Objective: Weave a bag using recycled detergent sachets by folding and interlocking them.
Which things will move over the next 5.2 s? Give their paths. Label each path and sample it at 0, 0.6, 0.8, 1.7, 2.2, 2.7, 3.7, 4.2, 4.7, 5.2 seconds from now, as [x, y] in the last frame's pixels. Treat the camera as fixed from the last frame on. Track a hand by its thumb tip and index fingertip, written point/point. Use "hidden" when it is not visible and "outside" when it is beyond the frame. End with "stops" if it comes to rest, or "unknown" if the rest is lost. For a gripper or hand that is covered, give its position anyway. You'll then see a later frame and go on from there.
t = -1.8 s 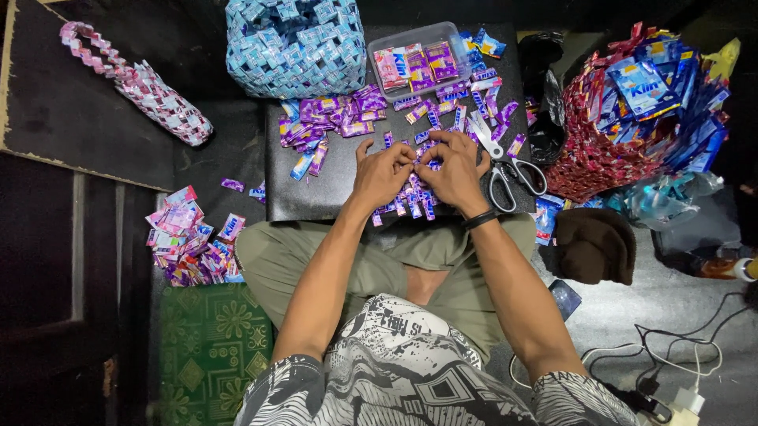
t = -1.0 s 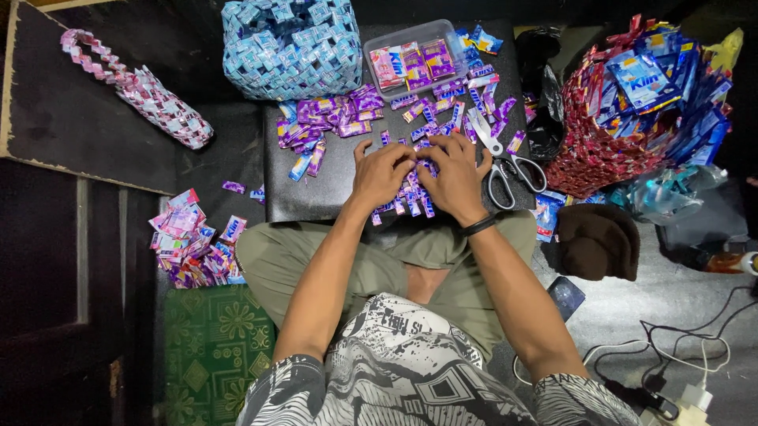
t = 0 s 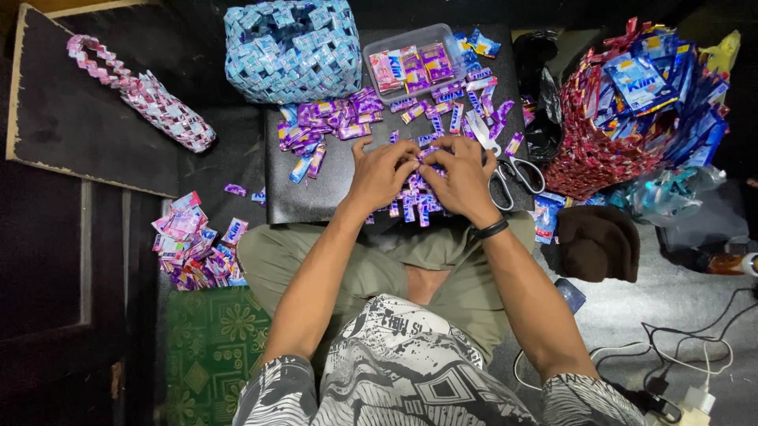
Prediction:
right hand: [424, 169]/[427, 166] [426, 154]/[426, 154] [427, 158]/[424, 157] [426, 160]/[422, 153] [425, 163]/[421, 153] [423, 168]/[421, 154] [424, 167]/[422, 158] [429, 164]/[423, 157] [423, 161]/[422, 158] [421, 163]/[424, 159]

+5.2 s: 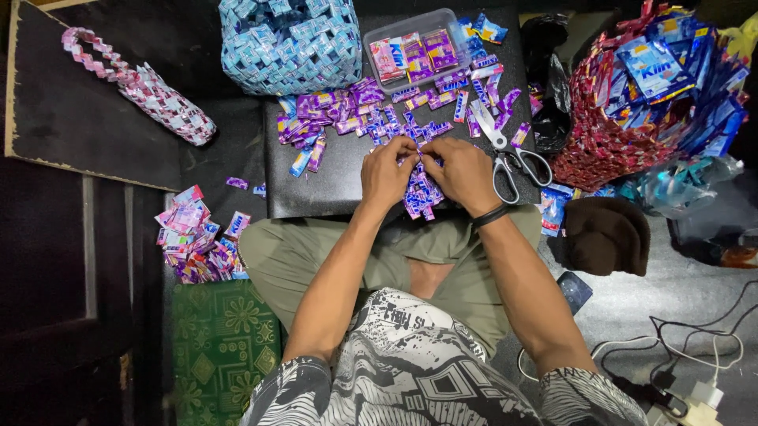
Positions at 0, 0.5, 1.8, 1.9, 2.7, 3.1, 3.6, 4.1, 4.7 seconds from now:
purple woven sachet panel: [419, 166] [425, 169] [434, 159] [434, 158] [427, 173] [421, 179] stops
left hand: [417, 160]/[414, 150] [424, 164]/[424, 156] [434, 156]/[435, 154] [432, 157]/[433, 155] [433, 158]/[420, 125] [421, 162]/[422, 153] [424, 154]/[425, 150] stops
right hand: [423, 156]/[425, 152] [429, 154]/[434, 155] [440, 156]/[446, 150] [439, 157]/[444, 151] [439, 163]/[444, 157] [431, 157]/[437, 156] [432, 152]/[434, 152] [439, 142]/[430, 152] [434, 146]/[432, 155]

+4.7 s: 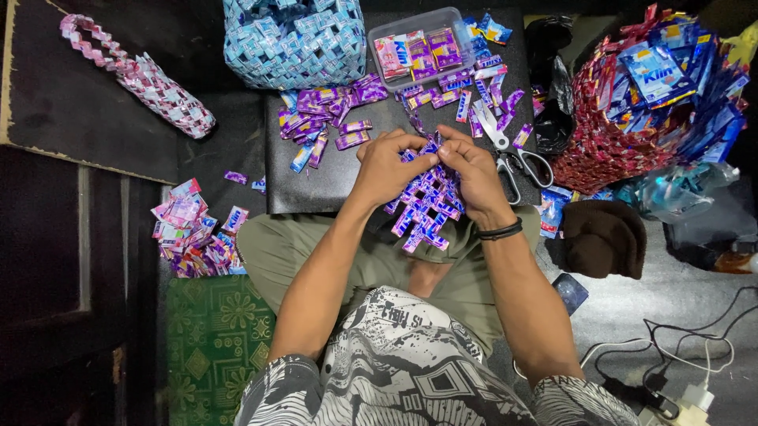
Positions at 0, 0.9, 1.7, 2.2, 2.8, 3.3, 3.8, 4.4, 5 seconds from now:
purple woven sachet panel: [428, 187] [426, 189] [426, 183] [424, 174] [427, 173] [426, 171] [426, 163] [418, 185] [418, 188]
left hand: [434, 159]/[430, 150] [438, 162]/[430, 150] [427, 153]/[425, 160] [423, 158]/[419, 164] [423, 162]/[423, 160] [422, 158]/[421, 153] [422, 162]/[421, 151] [409, 178]/[414, 169] [413, 179]/[418, 167]
right hand: [440, 151]/[438, 160] [456, 148]/[442, 134] [446, 147]/[439, 152] [436, 149]/[434, 151] [436, 147]/[441, 143] [432, 153]/[438, 149] [430, 155]/[434, 152] [429, 165]/[421, 147] [432, 167]/[433, 163]

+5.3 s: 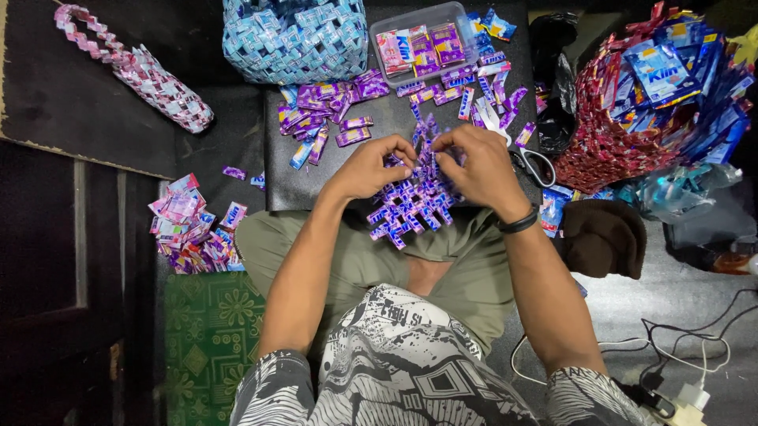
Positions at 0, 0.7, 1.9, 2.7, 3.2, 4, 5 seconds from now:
left hand: [411, 175]/[416, 159] [407, 169]/[403, 154] [406, 171]/[399, 148] [405, 174]/[405, 138] [405, 177]/[407, 144] [404, 170]/[404, 148] [403, 172]/[398, 154]
right hand: [436, 157]/[436, 149] [418, 161]/[416, 153] [413, 165]/[413, 155] [414, 167]/[417, 161] [415, 164]/[421, 161] [415, 157]/[425, 157] [414, 166]/[416, 162]

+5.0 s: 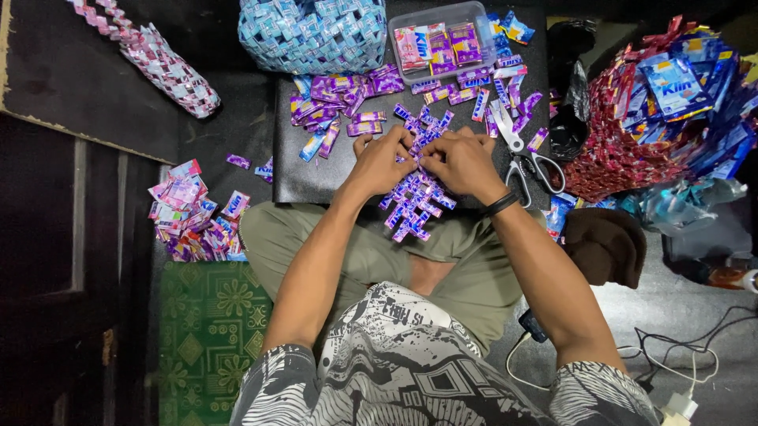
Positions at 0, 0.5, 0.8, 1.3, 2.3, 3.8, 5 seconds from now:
purple woven sachet panel: [419, 172] [418, 172] [418, 175] [420, 177] [416, 178] [433, 144] [412, 168]
left hand: [412, 167]/[408, 148] [416, 167]/[416, 154] [416, 170]/[416, 158] [419, 166]/[418, 161] [411, 161]/[419, 155] [443, 136]/[454, 83] [426, 147]/[422, 143]
right hand: [425, 161]/[427, 157] [421, 161]/[429, 161] [421, 163]/[432, 164] [428, 150]/[428, 135] [429, 164]/[425, 142] [452, 133]/[457, 128] [438, 156]/[440, 142]

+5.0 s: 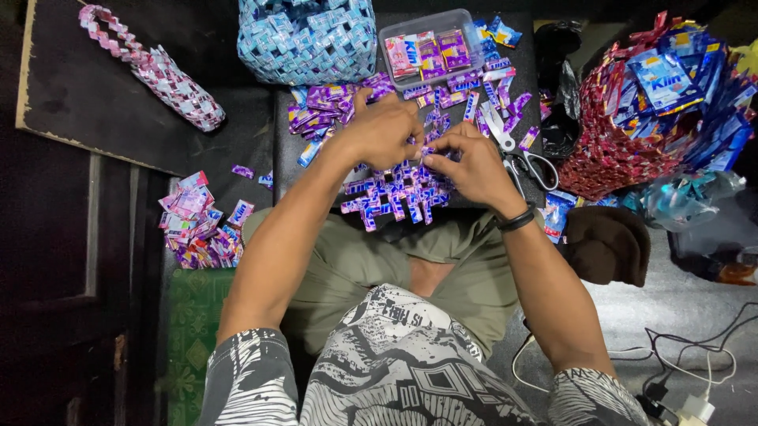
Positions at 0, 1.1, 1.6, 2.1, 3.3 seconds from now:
purple woven sachet panel: [405, 174] [420, 168] [421, 165] [421, 167] [417, 173]

